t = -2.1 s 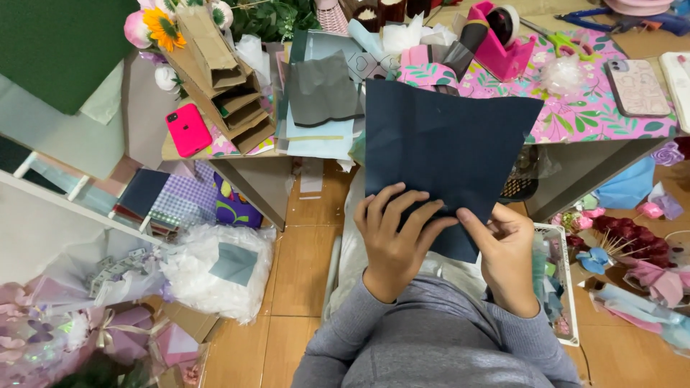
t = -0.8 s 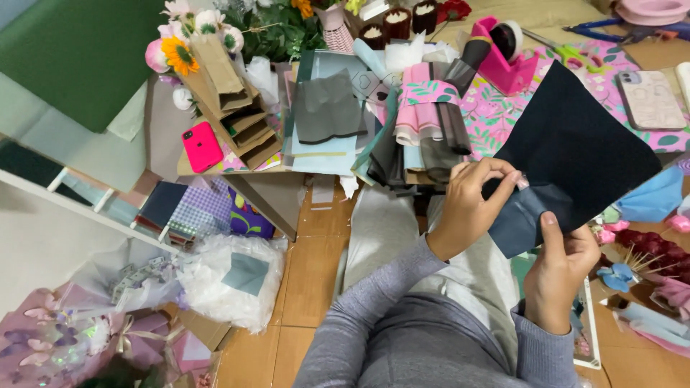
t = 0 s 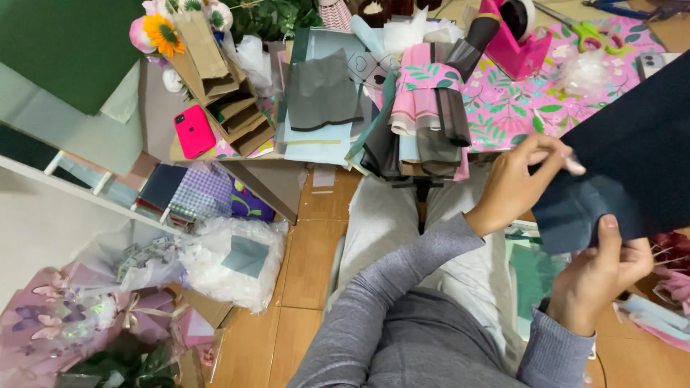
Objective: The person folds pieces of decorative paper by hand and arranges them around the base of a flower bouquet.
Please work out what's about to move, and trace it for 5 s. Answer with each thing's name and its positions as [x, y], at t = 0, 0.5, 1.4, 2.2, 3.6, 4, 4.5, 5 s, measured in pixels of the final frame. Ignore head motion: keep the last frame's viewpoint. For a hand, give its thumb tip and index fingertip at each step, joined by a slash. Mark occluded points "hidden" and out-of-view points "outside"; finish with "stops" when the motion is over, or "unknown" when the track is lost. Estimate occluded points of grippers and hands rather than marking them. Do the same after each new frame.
navy blue paper sheet: [620, 167] outside outside [307, 82] [323, 86] [323, 90] [338, 97] [343, 97]
left hand: [567, 152]/[564, 154] [602, 56]/[595, 56] [606, 128]/[613, 109] [305, 96]/[289, 85] [353, 137]/[330, 108] [339, 153]/[332, 132] [355, 96]/[356, 85] [351, 91]/[343, 74]
right hand: [609, 219]/[614, 245] [665, 256]/[666, 292] [674, 263]/[677, 280] [516, 214]/[502, 217] [322, 102]/[340, 89] [336, 109]/[345, 87] [336, 125]/[353, 98] [338, 175]/[345, 145]

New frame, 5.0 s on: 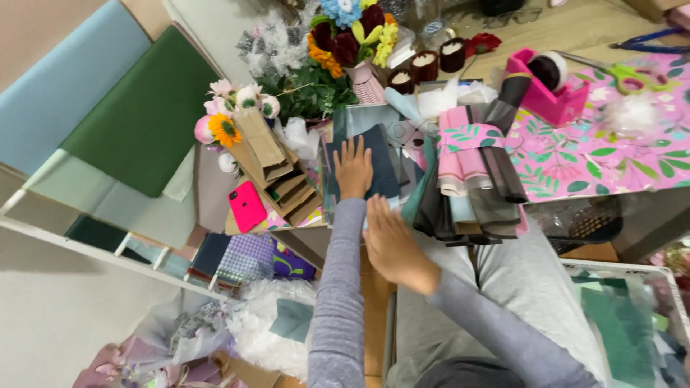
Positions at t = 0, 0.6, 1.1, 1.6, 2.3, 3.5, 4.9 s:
navy blue paper sheet: [363, 164] [337, 182] stops
bundle of bouquet wrapping papers: [471, 160] [456, 168] [498, 195] [527, 233] [498, 239] [481, 242] [548, 178]
teal paper sheet: [420, 189] [404, 202] [441, 211] [448, 274] [427, 277] [450, 275] [398, 245]
left hand: [369, 150]/[360, 136] [423, 155]/[416, 168] [434, 188]/[437, 216] [428, 227]/[441, 244] [456, 261]/[439, 228] [481, 279]/[444, 213] [424, 232]/[378, 199]
right hand: [365, 230]/[369, 201] [462, 144]/[482, 160] [530, 172]/[533, 175] [558, 223]/[546, 213] [534, 252]/[531, 229] [527, 260]/[503, 226] [554, 204]/[577, 172]

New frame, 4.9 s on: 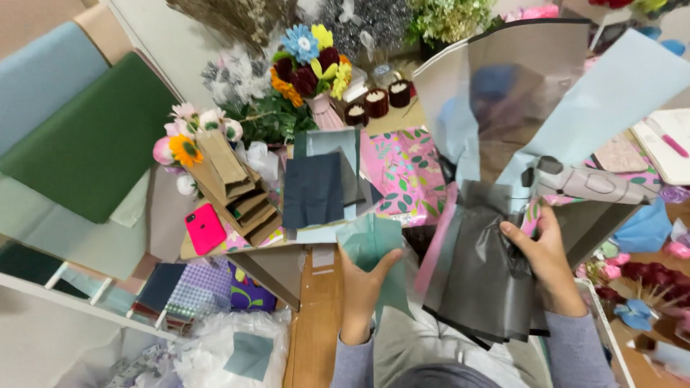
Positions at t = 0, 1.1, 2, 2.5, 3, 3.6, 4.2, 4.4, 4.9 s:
bundle of bouquet wrapping papers: [498, 199] [461, 164] [452, 162] stops
teal paper sheet: [377, 253] [378, 263] [443, 268] [456, 253] [473, 272] [471, 283] [470, 281] [471, 281] [445, 257]
left hand: [397, 248]/[353, 220] [405, 246]/[353, 227] [461, 274]/[428, 219] [482, 276]/[463, 259] [469, 265]/[472, 260] [462, 261]/[464, 266] [457, 258]/[458, 267] [460, 257]/[460, 266] [426, 237]/[428, 240]
right hand: [505, 223]/[521, 196] [408, 177]/[422, 157] [480, 265]/[476, 259] [476, 264]/[475, 256] [477, 268]/[477, 263] [479, 274]/[481, 271] [488, 272]/[488, 270] [495, 270]/[495, 270] [573, 238]/[565, 237]

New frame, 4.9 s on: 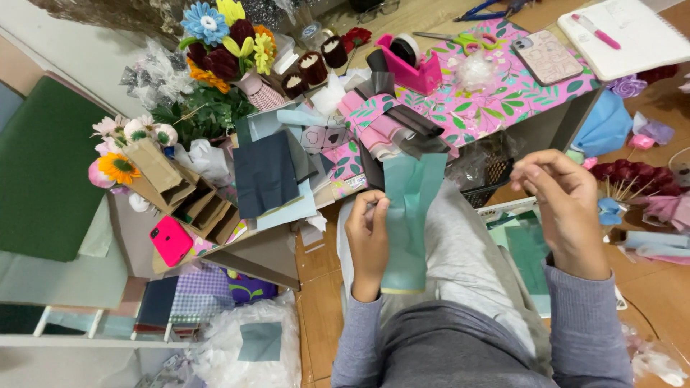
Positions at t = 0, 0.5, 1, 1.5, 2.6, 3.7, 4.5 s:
teal paper sheet: [408, 216] [421, 220] [427, 216] [442, 216] [458, 229] [463, 205] [467, 209]
left hand: [384, 200]/[388, 203] [397, 202]/[401, 205] [395, 195]/[399, 195] [410, 195]/[414, 195] [463, 205]/[452, 199] [461, 183]/[458, 185] [459, 184]/[458, 182]
right hand: [526, 166]/[520, 166] [520, 26]/[520, 30] [482, 85]/[486, 83] [458, 195]/[467, 156] [472, 213]/[470, 210] [470, 190]/[479, 201] [477, 189]/[483, 199]

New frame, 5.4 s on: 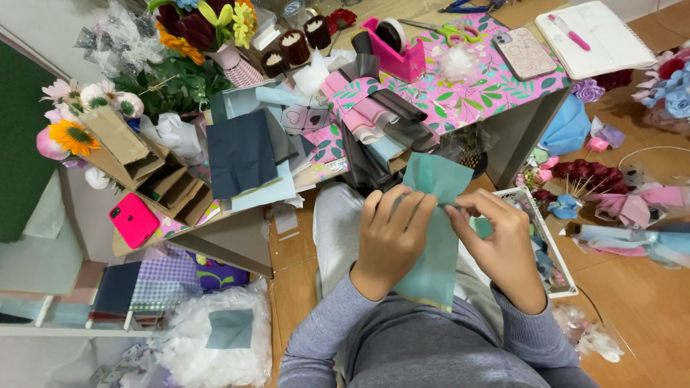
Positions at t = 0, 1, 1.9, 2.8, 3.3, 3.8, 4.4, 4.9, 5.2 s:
teal paper sheet: [434, 228] [442, 218] [432, 216] [440, 206] [438, 208] [433, 205] [470, 203] [497, 203] [502, 194]
left hand: [426, 194]/[432, 200] [416, 191]/[418, 195] [409, 184]/[415, 187] [411, 170]/[416, 172] [407, 172]/[410, 174] [391, 175]/[398, 177] [384, 110]/[389, 112] [466, 47]/[460, 42] [447, 98]/[443, 86]
right hand: [446, 208]/[449, 211] [462, 200]/[469, 210] [439, 205]/[442, 211] [455, 195]/[455, 208] [448, 196]/[448, 210] [442, 209]/[449, 222] [508, 176]/[505, 170] [544, 183]/[543, 181] [549, 167]/[546, 171]

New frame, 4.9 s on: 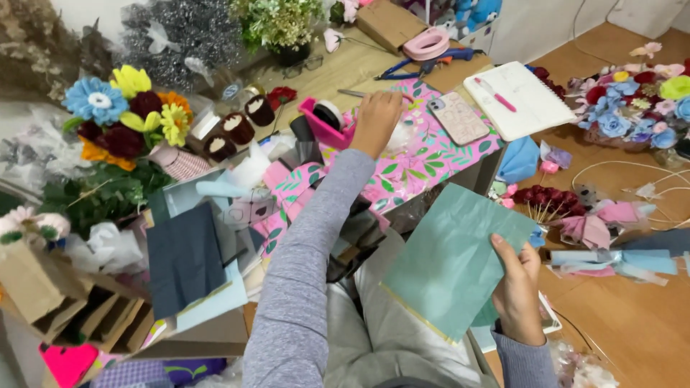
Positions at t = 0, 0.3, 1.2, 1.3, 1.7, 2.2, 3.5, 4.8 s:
teal paper sheet: [457, 259] [461, 249] [422, 250] [397, 250] [352, 274] [355, 277] [339, 276] [345, 268]
left hand: [404, 106]/[398, 102] [397, 150]/[391, 140] [444, 339]/[407, 231] [423, 320]/[379, 222] [338, 279]/[344, 263] [332, 285]/[340, 264] [329, 301]/[327, 287] [339, 293]/[346, 292]
right hand: [497, 236]/[496, 233] [499, 219]/[497, 223] [433, 244]/[441, 262] [389, 290]/[401, 274] [381, 273]/[377, 268] [372, 267]/[381, 228] [339, 300]/[339, 292] [351, 292]/[349, 296]

